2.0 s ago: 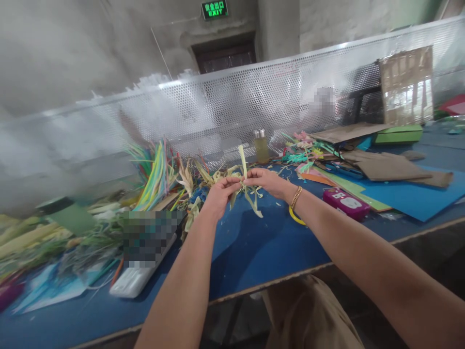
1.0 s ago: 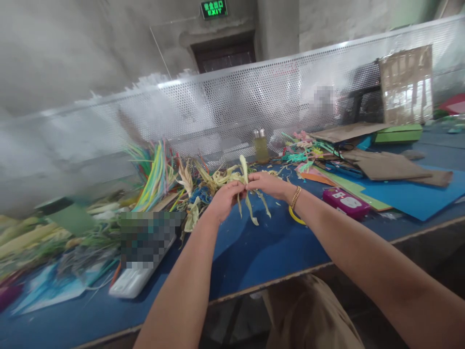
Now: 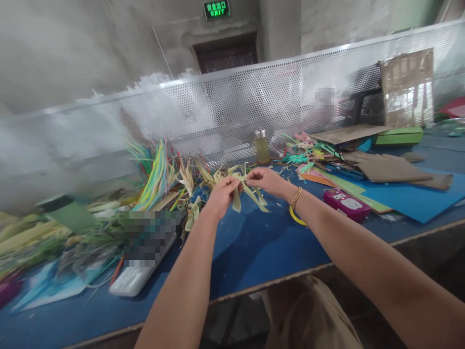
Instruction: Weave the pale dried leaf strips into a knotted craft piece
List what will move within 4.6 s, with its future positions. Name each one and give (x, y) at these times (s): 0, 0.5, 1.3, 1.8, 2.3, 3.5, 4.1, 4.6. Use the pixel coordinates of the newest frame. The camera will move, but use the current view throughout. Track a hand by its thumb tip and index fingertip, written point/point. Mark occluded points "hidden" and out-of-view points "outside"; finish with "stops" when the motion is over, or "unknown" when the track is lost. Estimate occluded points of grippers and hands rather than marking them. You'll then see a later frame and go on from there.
left hand: (242, 182)/(239, 188) (244, 189)/(242, 192) (244, 187)/(241, 191) (243, 190)/(238, 193) (242, 185)/(240, 187) (241, 187)/(240, 187) (244, 188)/(243, 194) (245, 190)/(243, 195)

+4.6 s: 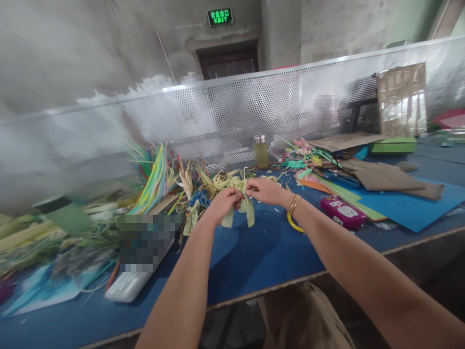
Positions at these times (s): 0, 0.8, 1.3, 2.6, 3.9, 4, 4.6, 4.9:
left hand: (244, 196)/(242, 200) (243, 195)/(240, 200) (240, 188)/(241, 188) (236, 186)/(235, 187) (232, 184)/(231, 183) (231, 183)/(229, 182) (238, 184)/(236, 181) (238, 184)/(237, 178)
right hand: (248, 193)/(249, 195) (246, 195)/(249, 196) (247, 187)/(249, 190) (245, 180)/(251, 185) (243, 185)/(242, 186) stops

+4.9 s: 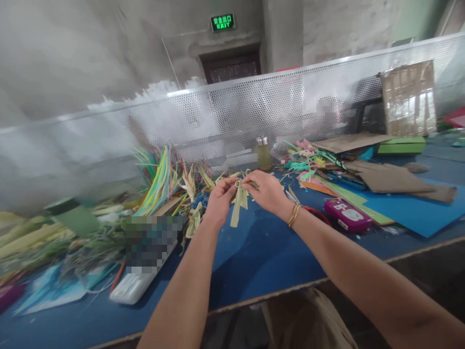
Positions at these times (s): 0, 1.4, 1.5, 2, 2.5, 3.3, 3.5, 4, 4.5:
pale woven leaf strip bundle: (240, 188) (237, 194) (237, 195) (237, 199) (238, 197) (243, 189) (244, 189) (243, 192) (242, 194)
left hand: (240, 187)/(238, 181) (239, 189)/(234, 188) (239, 191)/(234, 189) (241, 197)/(237, 194) (240, 192)/(237, 189) (242, 191)/(241, 186) (244, 191)/(240, 185) (242, 196)/(241, 190) (241, 199)/(241, 191)
right hand: (245, 184)/(245, 186) (241, 191)/(239, 193) (241, 193)/(239, 198) (238, 203)/(242, 207) (240, 194)/(238, 197) (242, 186)/(246, 188) (242, 185)/(247, 189) (240, 192)/(243, 193) (241, 193)/(242, 192)

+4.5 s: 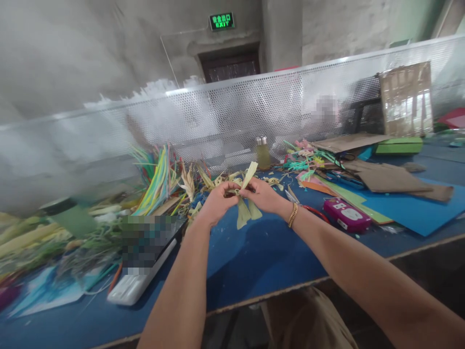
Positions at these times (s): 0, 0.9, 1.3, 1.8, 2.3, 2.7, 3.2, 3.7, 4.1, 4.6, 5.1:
left hand: (240, 199)/(241, 191) (238, 197)/(241, 190) (242, 192)/(237, 191) (238, 191)/(231, 191) (236, 189)/(231, 188) (240, 193)/(237, 190) (239, 192)/(239, 189) (238, 191)/(239, 189) (242, 198)/(238, 192) (241, 197)/(239, 190) (238, 196)/(234, 197)

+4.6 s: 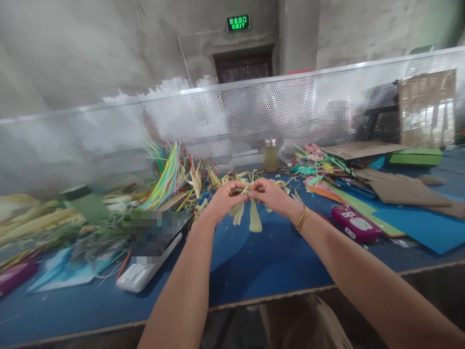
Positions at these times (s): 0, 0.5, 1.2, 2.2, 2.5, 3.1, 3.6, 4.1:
left hand: (248, 198)/(247, 191) (245, 196)/(241, 197) (245, 197)/(242, 194) (245, 197)/(241, 196) (246, 197)/(242, 197) (248, 198)/(245, 198) (251, 201)/(248, 202) (249, 195)/(245, 194)
right hand: (247, 195)/(253, 194) (249, 195)/(249, 195) (247, 198)/(242, 200) (248, 187)/(249, 197) (249, 187)/(246, 192) (250, 186)/(247, 194) (254, 186)/(253, 199) (245, 190)/(244, 190)

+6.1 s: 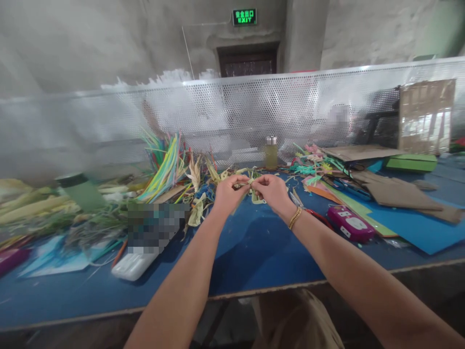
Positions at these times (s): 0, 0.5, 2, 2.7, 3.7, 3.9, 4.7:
left hand: (251, 187)/(249, 183) (254, 195)/(249, 191) (252, 190)/(245, 191) (254, 201)/(246, 188) (244, 192)/(238, 189) (244, 191)/(241, 188) (253, 192)/(249, 200)
right hand: (252, 185)/(254, 186) (251, 189)/(255, 189) (252, 190)/(253, 193) (249, 195)/(255, 198) (255, 189)/(258, 190) (257, 189)/(255, 188) (252, 189)/(254, 194)

